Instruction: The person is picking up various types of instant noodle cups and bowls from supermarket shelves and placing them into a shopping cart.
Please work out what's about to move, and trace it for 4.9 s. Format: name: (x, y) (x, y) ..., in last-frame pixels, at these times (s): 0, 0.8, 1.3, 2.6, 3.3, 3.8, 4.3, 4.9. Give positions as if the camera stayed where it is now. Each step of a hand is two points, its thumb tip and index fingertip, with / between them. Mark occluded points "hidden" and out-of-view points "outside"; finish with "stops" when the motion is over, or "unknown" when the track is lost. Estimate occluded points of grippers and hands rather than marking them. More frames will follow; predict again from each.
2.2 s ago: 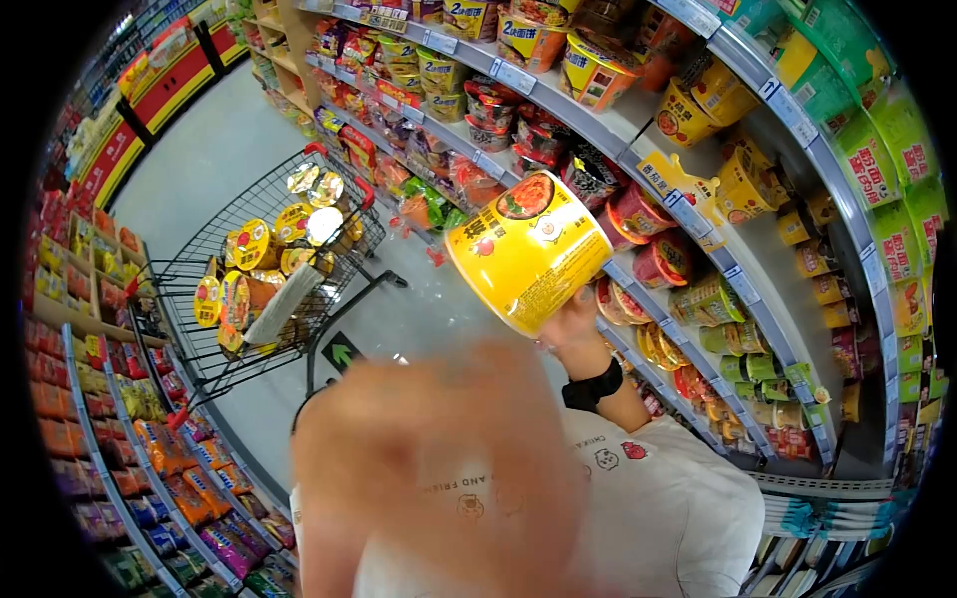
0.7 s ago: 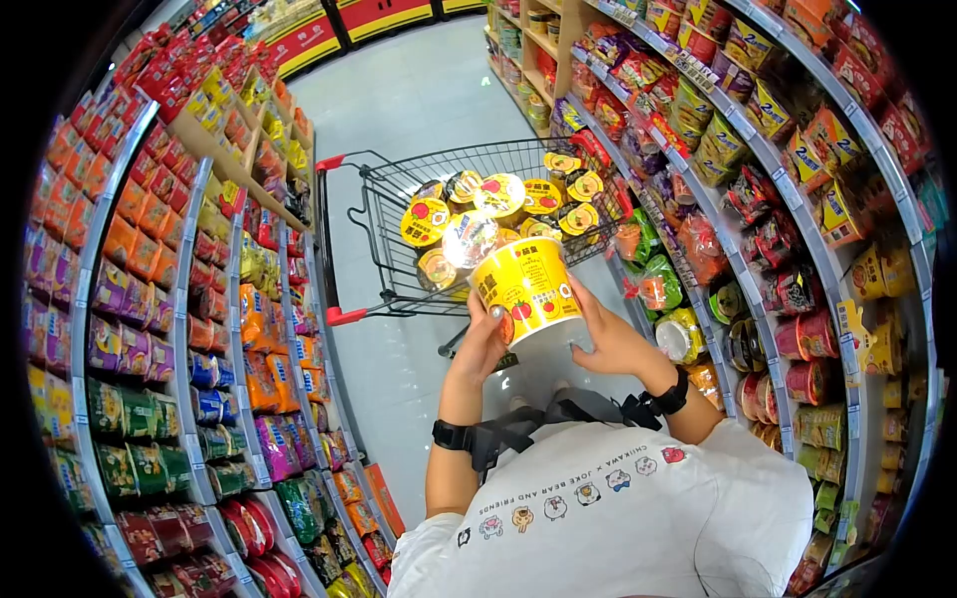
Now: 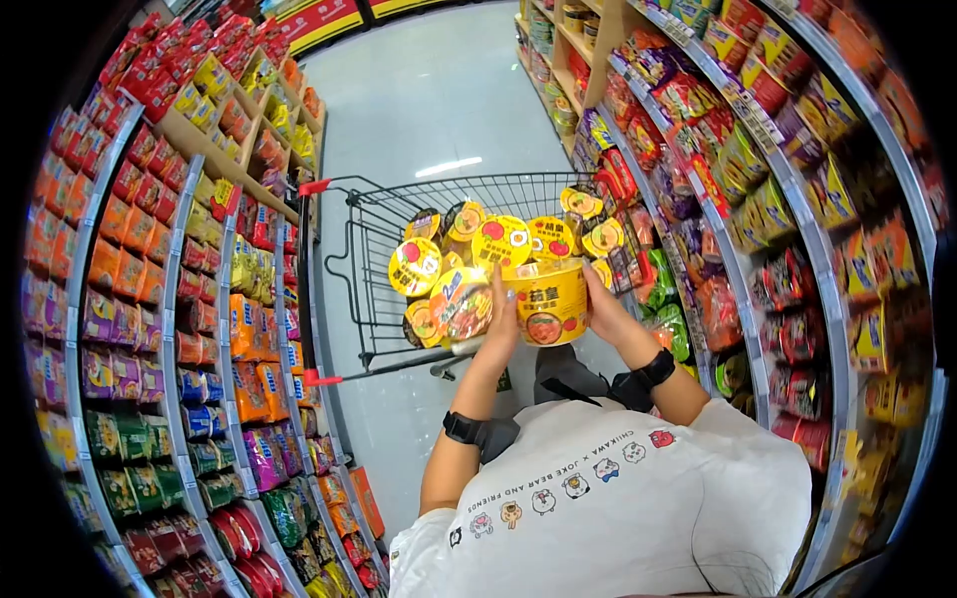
yellow tomato-egg noodle bowl: (546, 300) (557, 232) stops
orange noodle bowl with yellow label: (462, 303) (462, 303) (462, 303) (482, 285) (462, 295) (458, 292) (480, 308) hidden
left hand: (509, 293)/(496, 267) (551, 208)/(537, 211) (541, 219)/(534, 226) (461, 265)/(448, 281) (444, 286)/(431, 300) (449, 285)/(430, 280) (604, 291)/(592, 270) (720, 524)/(732, 503)
right hand: (585, 262)/(557, 263) (577, 207)/(572, 195) (568, 195)/(568, 185) (494, 273)/(505, 262) (473, 285)/(475, 276) (480, 292)/(481, 267) (616, 327)/(643, 307) (711, 518)/(725, 512)

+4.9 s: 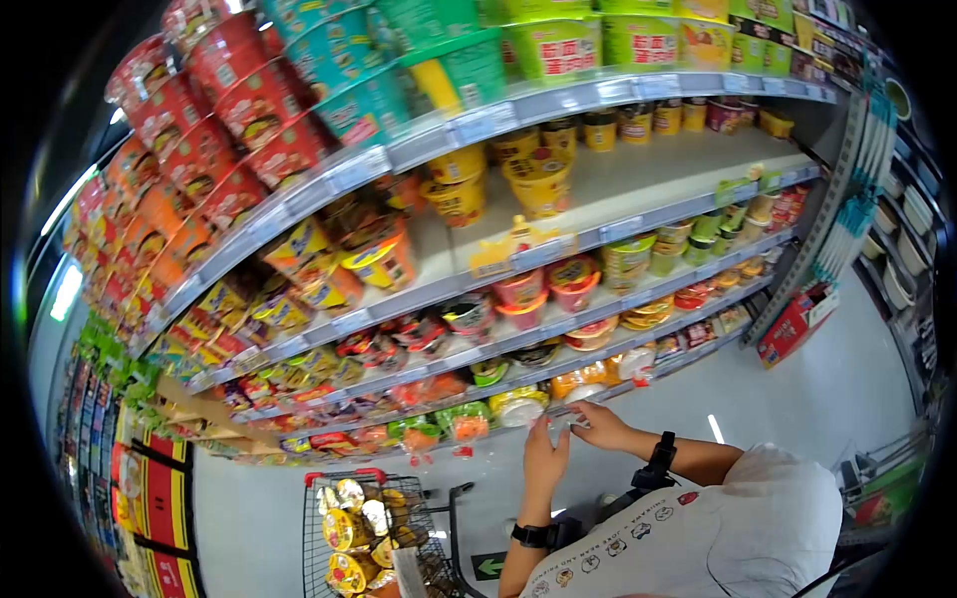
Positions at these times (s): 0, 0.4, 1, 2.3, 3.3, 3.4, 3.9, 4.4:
yellow tomato-egg noodle bowl: (540, 182) (540, 182) (540, 182) (563, 169) (544, 244) (543, 259) (606, 293) (649, 377)
left hand: (567, 430)/(547, 415) (611, 377)/(610, 361) (519, 262)/(518, 237) (569, 175)/(537, 144) (534, 287)/(541, 255) (521, 297)/(529, 266) (581, 280)/(579, 233) (650, 348)/(649, 327)
right hand: (572, 430)/(571, 408) (625, 391)/(628, 380) (579, 258)/(575, 241) (582, 167)/(597, 135) (581, 216)/(577, 194) (588, 230)/(573, 211) (656, 267)/(617, 265) (699, 363)/(662, 379)

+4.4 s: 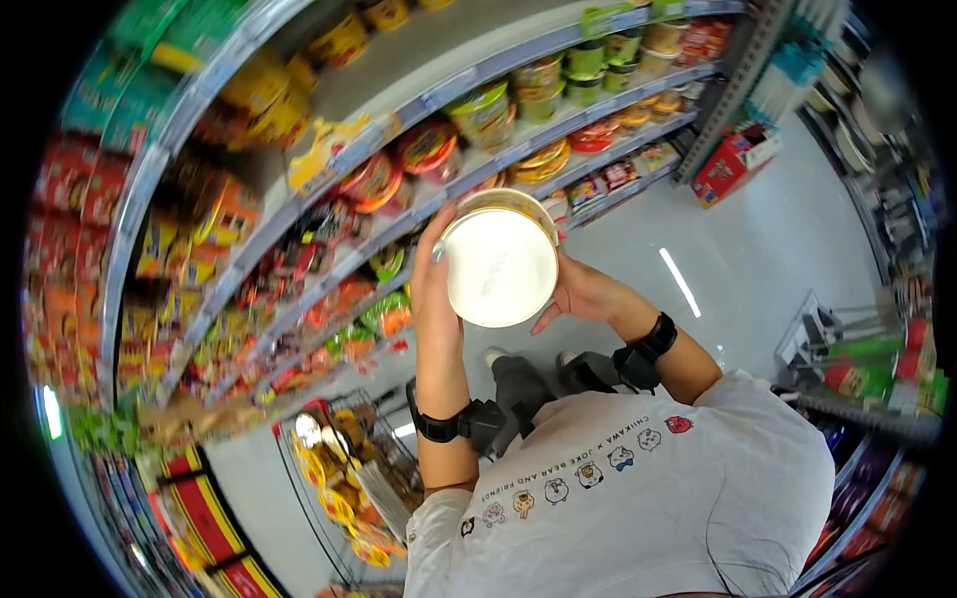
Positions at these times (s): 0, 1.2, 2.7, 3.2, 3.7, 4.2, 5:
yellow tomato-egg noodle bowl: (499, 260) (397, 533) (323, 510) (339, 550) (354, 546) (356, 547) (297, 545)
left hand: (441, 250)/(454, 214) outside/(326, 574) (296, 538)/(298, 541) (333, 576)/(332, 570) (353, 568)/(353, 562) (354, 566)/(361, 562) (285, 534)/(287, 545)
right hand: (553, 241)/(511, 263) (420, 578)/(390, 566) (298, 526)/(288, 522) (324, 565)/(305, 574) (338, 561)/(323, 570) (339, 561)/(320, 566) (292, 498)/(282, 495)

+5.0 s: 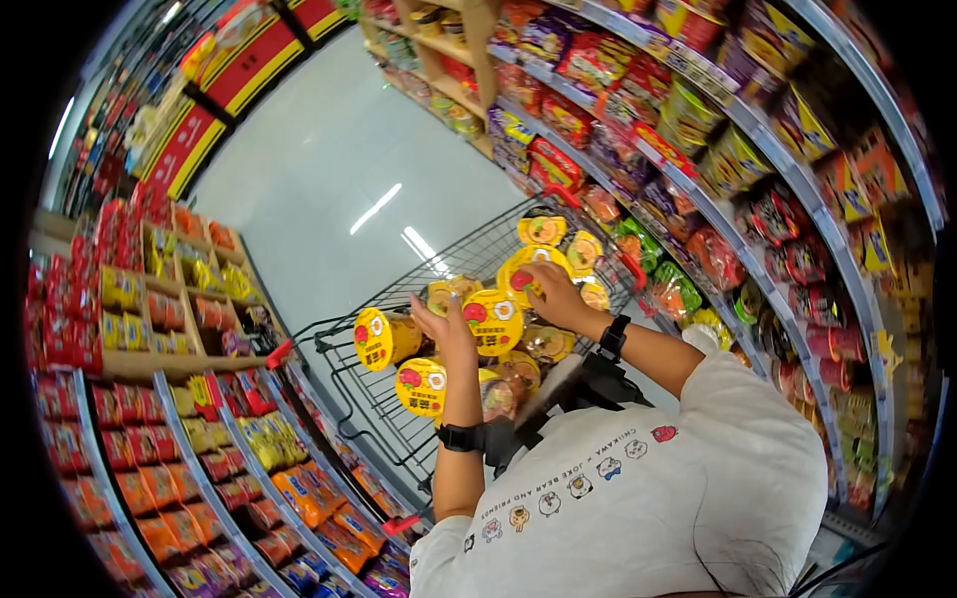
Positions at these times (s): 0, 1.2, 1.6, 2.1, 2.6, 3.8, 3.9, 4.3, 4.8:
orange noodle bowl with yellow label: (876, 248) (876, 248) (876, 248) (876, 248) (876, 248) (895, 299) (891, 292) (825, 206) (663, 205)
left hand: (453, 297)/(410, 292) (514, 313)/(489, 283) (522, 288)/(502, 286) (782, 267)/(799, 254) (880, 272)/(881, 237) (875, 315)/(896, 252) (867, 305)/(893, 244) (785, 259)/(819, 196) (720, 286)/(722, 210)
right hand: (532, 293)/(525, 269) (591, 289)/(602, 258) (652, 286)/(664, 272) (836, 297)/(856, 286) (888, 287)/(904, 281) (895, 324)/(909, 328) (888, 321)/(907, 322) (839, 288)/(876, 255) (739, 173)/(680, 160)

